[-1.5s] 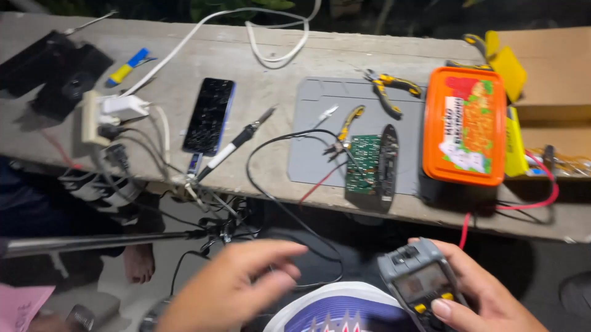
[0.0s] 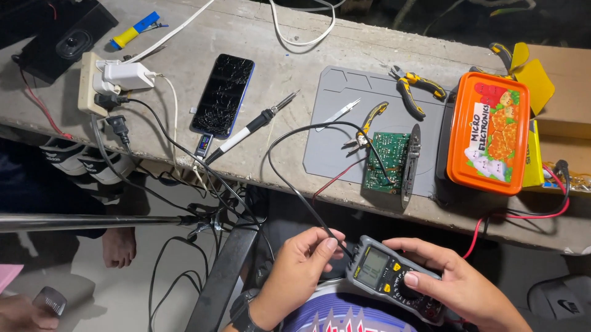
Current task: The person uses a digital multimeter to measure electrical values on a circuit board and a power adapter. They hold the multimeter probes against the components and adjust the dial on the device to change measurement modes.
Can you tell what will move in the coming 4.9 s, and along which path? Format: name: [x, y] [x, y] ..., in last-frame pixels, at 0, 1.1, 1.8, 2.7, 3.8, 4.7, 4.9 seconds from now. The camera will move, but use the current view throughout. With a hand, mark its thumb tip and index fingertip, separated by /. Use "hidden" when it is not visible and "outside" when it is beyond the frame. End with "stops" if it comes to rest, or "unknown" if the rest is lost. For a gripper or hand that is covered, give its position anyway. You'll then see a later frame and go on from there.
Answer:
gray digital multimeter: [399, 282] [389, 278] [377, 262] [366, 249] [346, 256] stops
black power cord: [274, 169] [279, 170] [281, 157] [290, 154] [291, 151] [287, 148] [287, 145]
left hand: [335, 242]/[344, 242] [334, 247]/[338, 253] [320, 230]/[324, 240] [312, 240]/[326, 211] [295, 229]/[322, 208] [312, 217]/[324, 219] [312, 215]/[325, 219]
right hand: [404, 276]/[384, 248] [392, 269]/[372, 248] [389, 268]/[376, 237] [373, 273]/[369, 228] [354, 306]/[352, 226] [354, 313]/[350, 225] [354, 312]/[348, 224]

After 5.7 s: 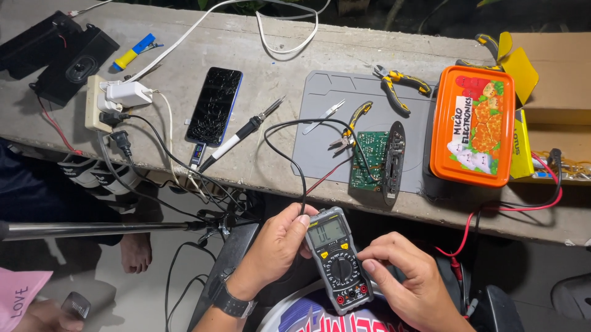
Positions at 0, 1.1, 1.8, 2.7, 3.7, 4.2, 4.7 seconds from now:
gray digital multimeter: [337, 259] [335, 260] [339, 264] [340, 264] [339, 268] [336, 244] [346, 233]
left hand: [306, 217]/[319, 222] [307, 214]/[320, 221] [315, 217]/[324, 226] [315, 218]/[324, 226] [318, 220]/[326, 230] [309, 207]/[322, 212] [300, 199]/[319, 201]
right hand: [366, 262]/[358, 259] [358, 269]/[354, 268] [343, 276]/[339, 264] [342, 274]/[352, 274] [339, 275]/[356, 289] [349, 259]/[356, 232] [331, 259]/[348, 198]

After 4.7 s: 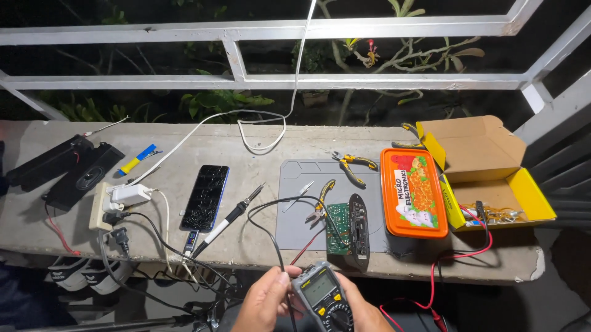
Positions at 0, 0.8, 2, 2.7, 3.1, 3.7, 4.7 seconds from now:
gray digital multimeter: [329, 302] [337, 301] [326, 306] [317, 298] [319, 302] [324, 308] [173, 171]
black power cord: [260, 227] [258, 232] [263, 236] [255, 246] [255, 243] [260, 244] [234, 252]
left hand: [284, 275]/[302, 275] [280, 298]/[281, 277] [268, 308]/[280, 286] [254, 320]/[269, 299] [255, 313]/[270, 292] [268, 316]/[281, 295] [164, 265]/[164, 259]
right hand: [318, 331]/[327, 269] [343, 330]/[335, 277] [342, 330]/[322, 283] [331, 318]/[316, 276] [332, 324]/[315, 281] [337, 331]/[322, 282] [162, 149]/[177, 158]

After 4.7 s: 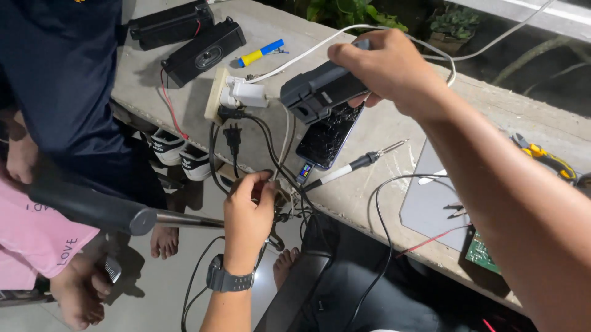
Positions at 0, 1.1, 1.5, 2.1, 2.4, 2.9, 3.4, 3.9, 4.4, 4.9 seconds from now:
gray digital multimeter: [331, 86] [319, 88] [317, 94] [313, 117] [310, 133] [305, 145] [349, 168] [379, 183] [355, 211] [346, 230]
white charging cable: [283, 155] [282, 133] [281, 129] [272, 143] [282, 111] [284, 109] [284, 135] [284, 153] stops
left hand: [271, 185]/[271, 178] [276, 138]/[286, 135] [281, 138]/[284, 124] [280, 137]/[283, 136] [281, 143]/[281, 118] [277, 145]/[279, 131] [277, 149]/[280, 122] [268, 165]/[263, 147] [333, 221]/[334, 194] [329, 220]/[337, 206]
right hand: [332, 50]/[341, 70] [318, 60]/[326, 76] [318, 68]/[325, 83] [322, 95]/[326, 102] [319, 148]/[321, 114] [322, 179]/[313, 121] [351, 196]/[373, 151] [372, 213]/[411, 172] [345, 244]/[384, 199] [342, 300]/[370, 219]

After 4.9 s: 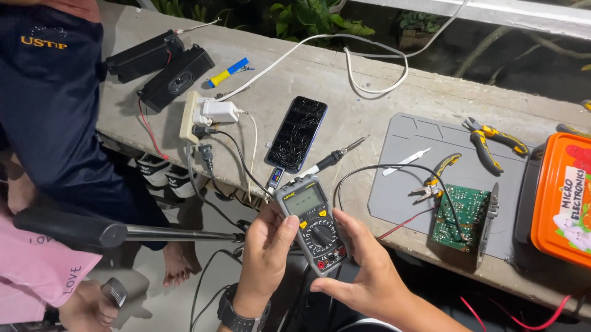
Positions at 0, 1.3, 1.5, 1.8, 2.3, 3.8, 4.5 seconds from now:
gray digital multimeter: [312, 225] [306, 254] [307, 255] [308, 256] [305, 258] [270, 258] [268, 250]
left hand: [293, 217]/[303, 203] [291, 243]/[301, 230] [292, 245]/[303, 231] [292, 246]/[305, 230] [288, 244]/[298, 233] [233, 208]/[260, 214] [237, 207]/[261, 214]
right hand: [314, 291]/[336, 212] [306, 305]/[306, 245] [307, 305]/[307, 245] [307, 305]/[307, 246] [304, 299]/[298, 255] [271, 278]/[267, 263] [261, 291]/[261, 257]

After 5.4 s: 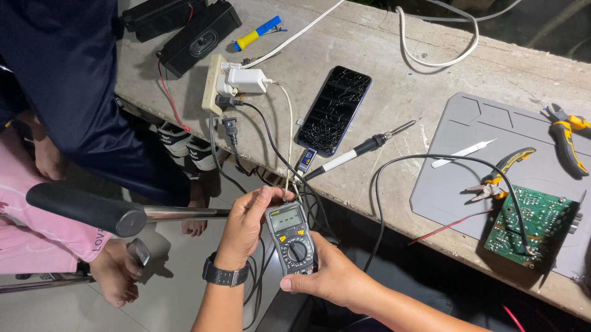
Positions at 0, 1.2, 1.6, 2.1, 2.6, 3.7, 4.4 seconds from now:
left hand: [269, 188]/[286, 198] [278, 235]/[290, 189] stops
right hand: [281, 281]/[288, 245] [283, 277]/[294, 233] [284, 277]/[294, 235] [285, 277]/[295, 234] [295, 252]/[290, 232] [298, 249]/[292, 237] [297, 250]/[292, 240]

